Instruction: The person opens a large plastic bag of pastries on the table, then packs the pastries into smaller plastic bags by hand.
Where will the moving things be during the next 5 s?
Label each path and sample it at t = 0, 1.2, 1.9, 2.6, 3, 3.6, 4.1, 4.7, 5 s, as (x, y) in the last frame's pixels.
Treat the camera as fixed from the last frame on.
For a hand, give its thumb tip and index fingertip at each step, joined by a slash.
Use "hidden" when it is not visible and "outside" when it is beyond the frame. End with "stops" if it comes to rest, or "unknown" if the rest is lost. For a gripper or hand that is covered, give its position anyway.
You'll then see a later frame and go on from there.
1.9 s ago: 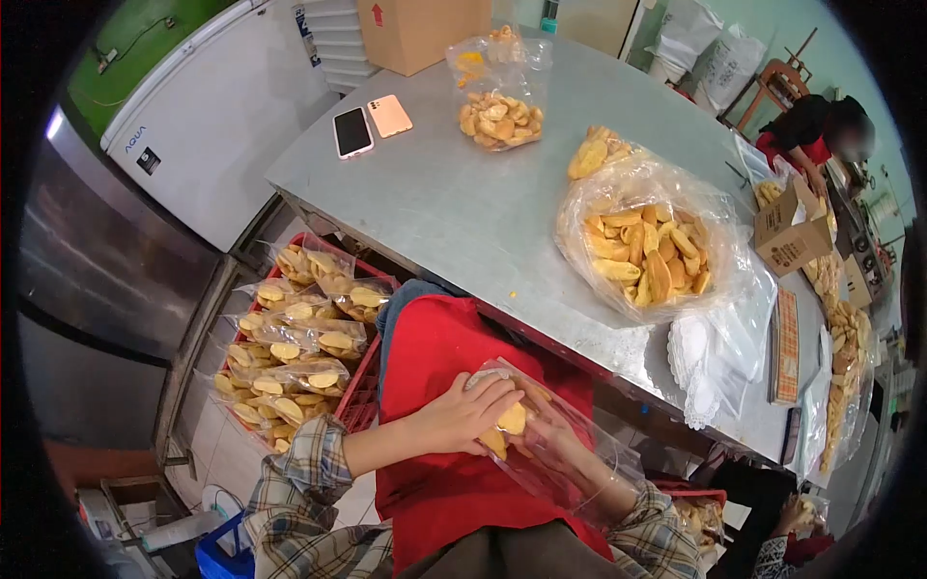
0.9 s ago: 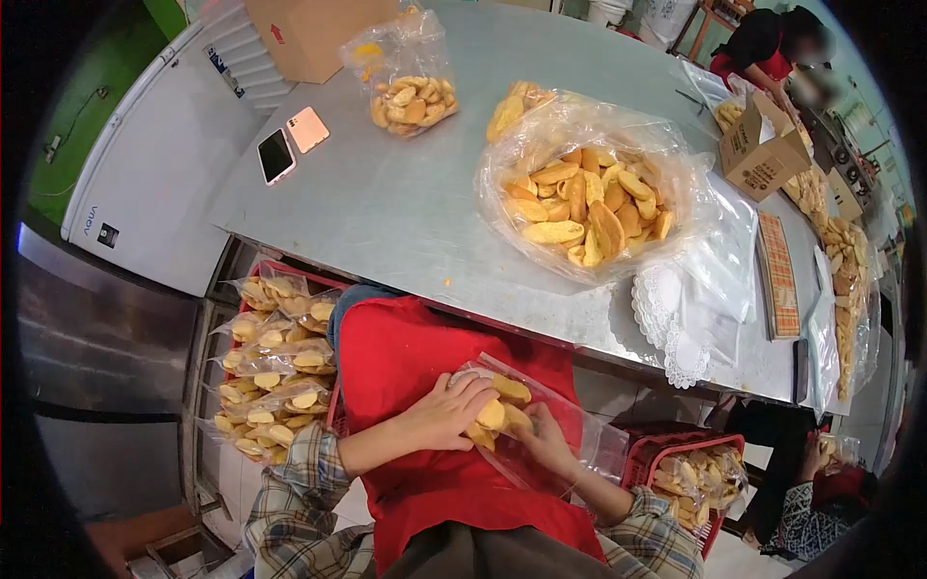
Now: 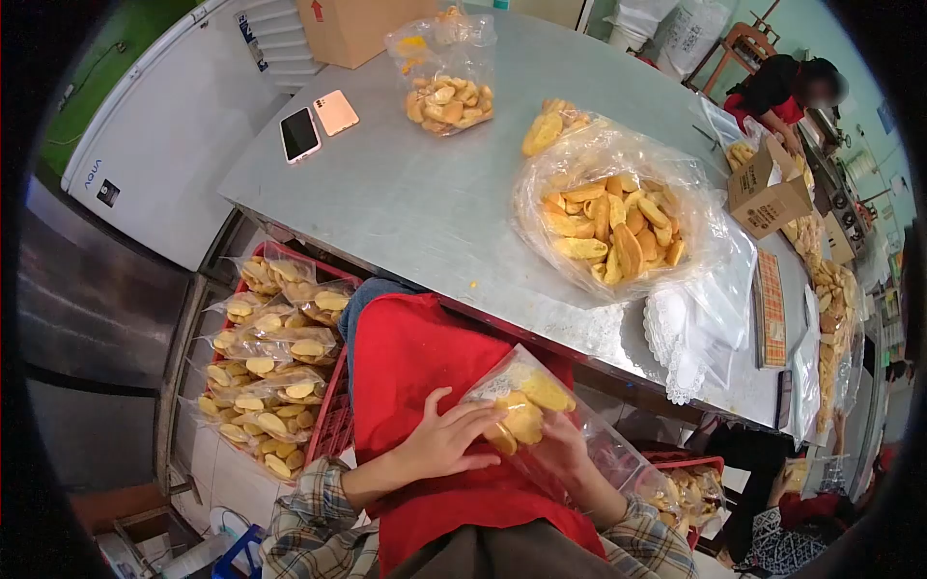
small clear plastic bag of pastries: (553, 431) (491, 417) (403, 442) (413, 422) (397, 389) (417, 380) (419, 377) (409, 363) (401, 368)
left hand: (490, 452)/(500, 421) (414, 422)/(394, 386) (323, 432)/(317, 403) (334, 443)/(327, 386) (310, 435)/(307, 395) (326, 428)/(321, 387) (331, 427)/(322, 388) (310, 406)/(314, 379) (308, 415)/(314, 390)
right hand: (545, 424)/(522, 391) (462, 443)/(434, 412) (378, 484)/(350, 452) (413, 426)/(394, 384) (543, 327)/(522, 315) (626, 235)/(625, 214) (642, 214)/(647, 189) (626, 237)/(636, 202) (585, 201)/(611, 194)

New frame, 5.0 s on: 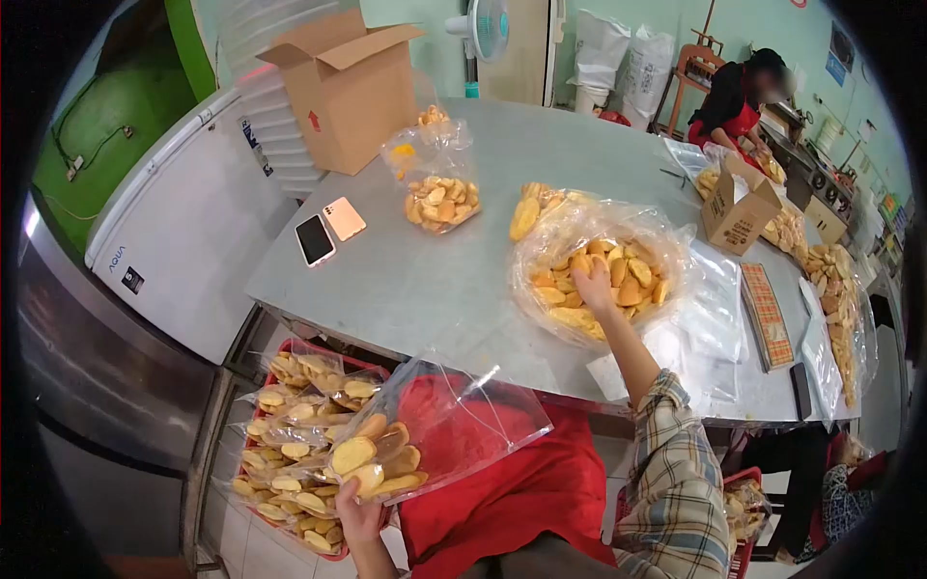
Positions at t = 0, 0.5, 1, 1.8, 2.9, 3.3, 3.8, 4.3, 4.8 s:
small clear plastic bag of pastries: (432, 434) (425, 435) (425, 435) (441, 467) (458, 466) (406, 451) (430, 472) (425, 445) (457, 475)
oval golden pastry: hidden (571, 277) (596, 295) (424, 471) hidden hidden hidden hidden hidden
oval golden pastry: hidden hidden hidden hidden hidden hidden (574, 281) (475, 433) hidden
left hand: (352, 479)/(355, 459) (345, 485)/(349, 461) (350, 478)/(351, 457) (376, 500)/(361, 453) (389, 499)/(373, 453) (338, 500)/(339, 477) (338, 487)/(356, 469) (360, 490)/(347, 455) (395, 510)/(377, 454)
right hand: (569, 270)/(592, 257) (562, 291)/(587, 265) (595, 318)/(602, 280) (426, 500)/(403, 453) (432, 494)/(430, 483) (563, 280)/(558, 270) (580, 289)/(580, 276) (500, 423)/(486, 413) (435, 491)/(428, 494)

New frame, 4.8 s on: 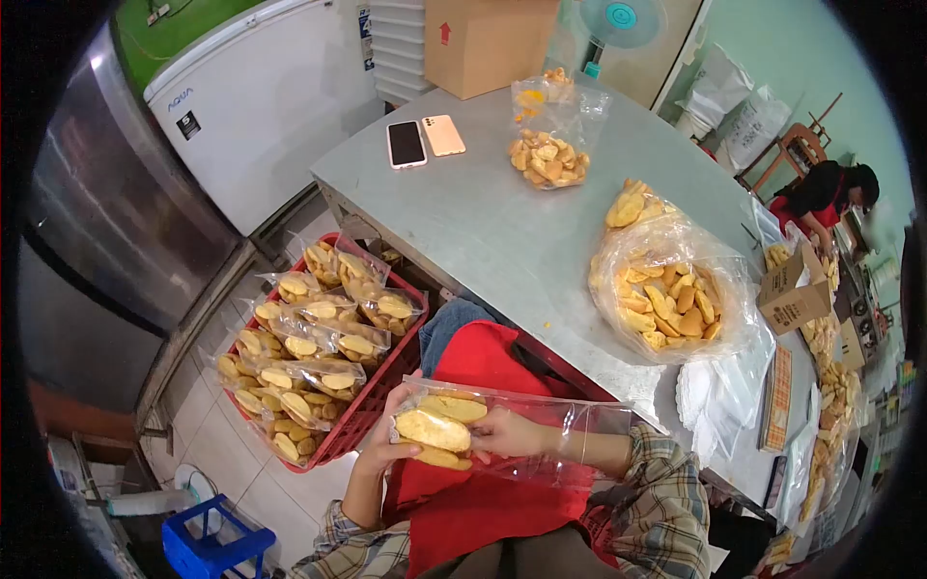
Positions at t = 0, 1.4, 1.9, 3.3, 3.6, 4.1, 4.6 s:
small clear plastic bag of pastries: (500, 433) (434, 384) (484, 432) (472, 409) (476, 426) (465, 417) (409, 457)
oval golden pastry: hidden (659, 294) (473, 425) hidden hidden hidden hidden
left hand: (421, 451)/(420, 384) (329, 406)/(346, 379) (397, 450)/(381, 376) (348, 394)/(367, 354) (375, 406)/(375, 387) (365, 415)/(376, 392) (331, 403)/(383, 364)
right hand: (466, 443)/(455, 443) (655, 302)/(668, 283) (490, 433)/(467, 402) (458, 426)/(454, 424) (472, 444)/(461, 425) (491, 450)/(485, 423) (652, 312)/(656, 298)

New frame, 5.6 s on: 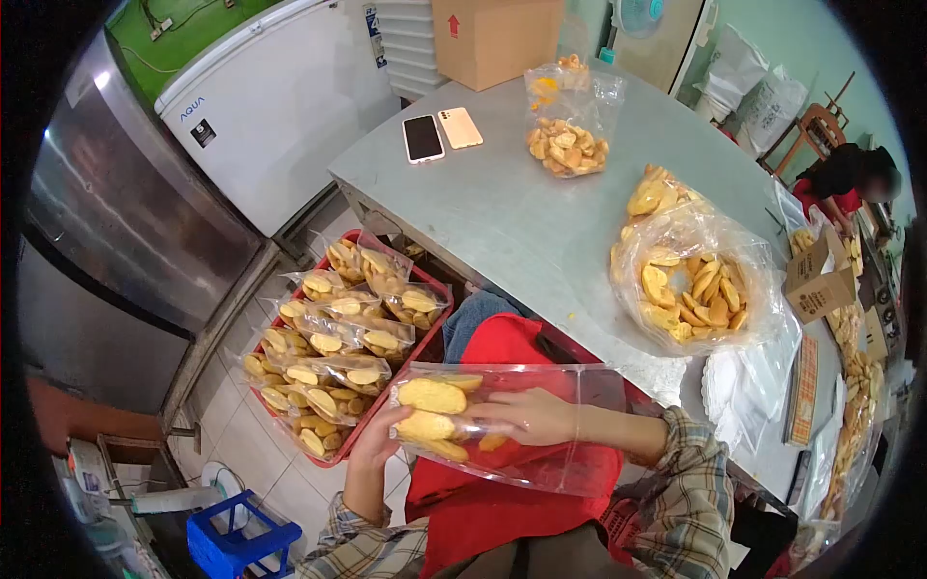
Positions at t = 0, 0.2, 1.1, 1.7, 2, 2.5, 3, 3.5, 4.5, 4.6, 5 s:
small clear plastic bag of pastries: (503, 424) (503, 424) (503, 428) (500, 455) (504, 449) (511, 421) (502, 403) (517, 423) (501, 382) (502, 381) (508, 374)
oval golden pastry: (492, 439) (483, 418) (483, 422) hidden hidden hidden hidden hidden hidden hidden hidden
left hand: (407, 405)/(418, 386) (406, 406)/(420, 392) (414, 419)/(412, 380) (413, 384)/(452, 383) (405, 383)/(451, 379) (429, 410)/(430, 373) (360, 387)/(381, 341) (424, 402)/(430, 377) (389, 385)/(408, 373) (392, 384)/(412, 370) (395, 364)/(415, 351)
right hand: (495, 426)/(469, 409) (494, 428)/(461, 405) (505, 435)/(490, 409) (478, 466)/(472, 457) (471, 453)/(465, 430) (488, 426)/(489, 424) (503, 420)/(492, 404) (490, 453)/(488, 419) (668, 287)/(667, 263) (679, 291)/(678, 271) (708, 307)/(711, 298)

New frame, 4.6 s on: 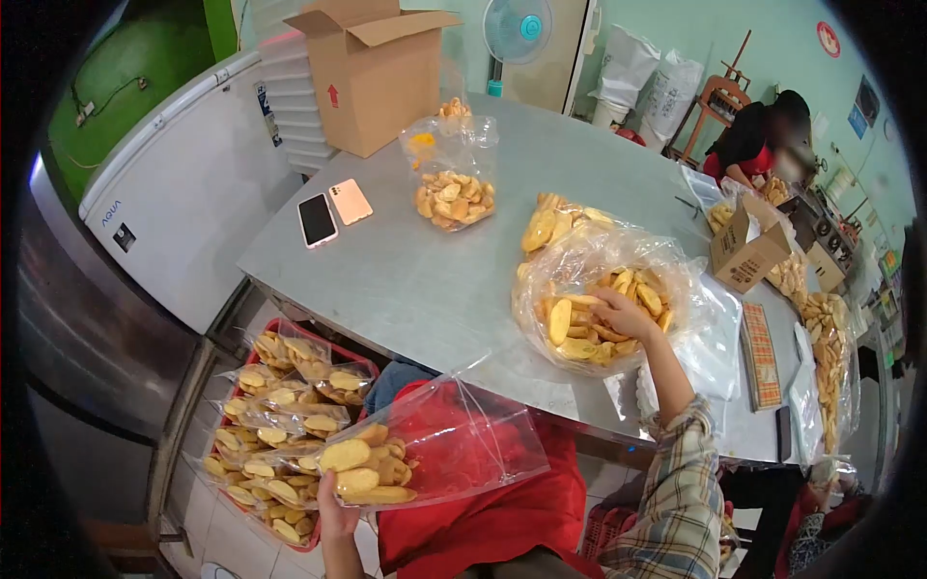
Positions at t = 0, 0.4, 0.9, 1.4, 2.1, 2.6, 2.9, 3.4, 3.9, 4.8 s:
small clear plastic bag of pastries: (429, 447) (430, 441) (447, 438) stops
oval golden pastry: hidden (613, 321) (482, 438) stops
left hand: (326, 470)/(343, 453) (321, 453)/(340, 436) (356, 449)/(361, 428) (353, 450)/(363, 435) (363, 454)/(369, 437) (363, 454)/(362, 431) (364, 456)/(363, 431) (363, 456)/(364, 435) (360, 456)/(363, 435) (354, 452)/(365, 437)
right hand: (590, 314)/(585, 295) (621, 324)/(624, 314) (533, 404)/(528, 386) (593, 327)/(598, 314) (560, 260)/(564, 243) (564, 283)/(565, 263) (582, 290)/(584, 275) (601, 305)/(596, 300) (610, 310)/(610, 299) (607, 324)/(607, 320)

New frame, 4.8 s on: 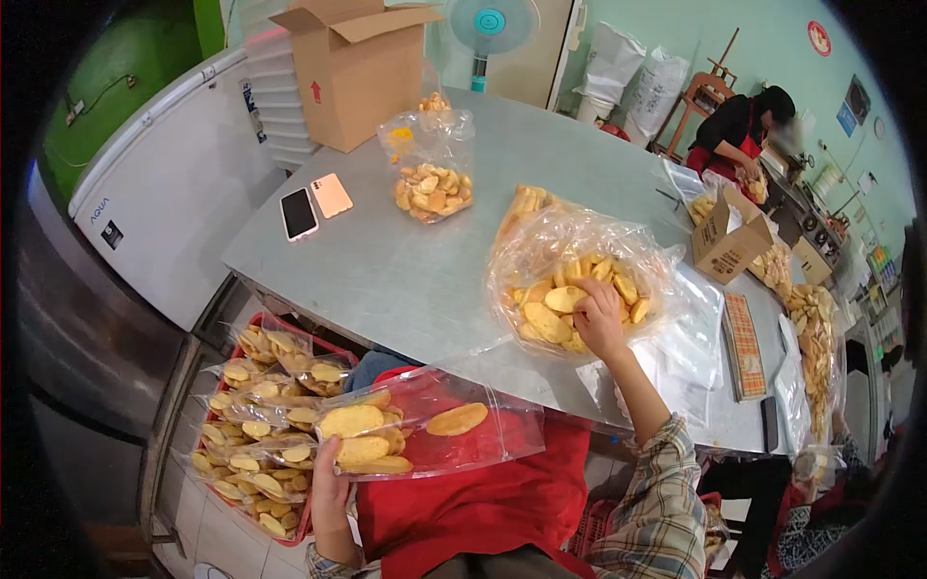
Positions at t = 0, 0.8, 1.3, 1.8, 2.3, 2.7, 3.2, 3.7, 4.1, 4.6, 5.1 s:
oval golden pastry: (456, 420) (457, 420) (456, 419) (454, 416) (447, 437) (439, 433) (440, 434) (441, 434) (440, 434) (438, 434) (429, 436)
oval golden pastry: hidden hidden (555, 284) (598, 312) (449, 415) (438, 411) (439, 410) (440, 410) (438, 411) (436, 412) (429, 412)
right hand: (581, 311)/(581, 306) (581, 268)/(589, 263) (563, 293)/(556, 289) (611, 325)/(606, 306) (481, 421)/(467, 402) (582, 264)/(583, 257) (542, 247)/(547, 228) (576, 307)/(577, 296) (569, 311)/(570, 296) (573, 308)/(583, 308) (610, 286)/(602, 290)

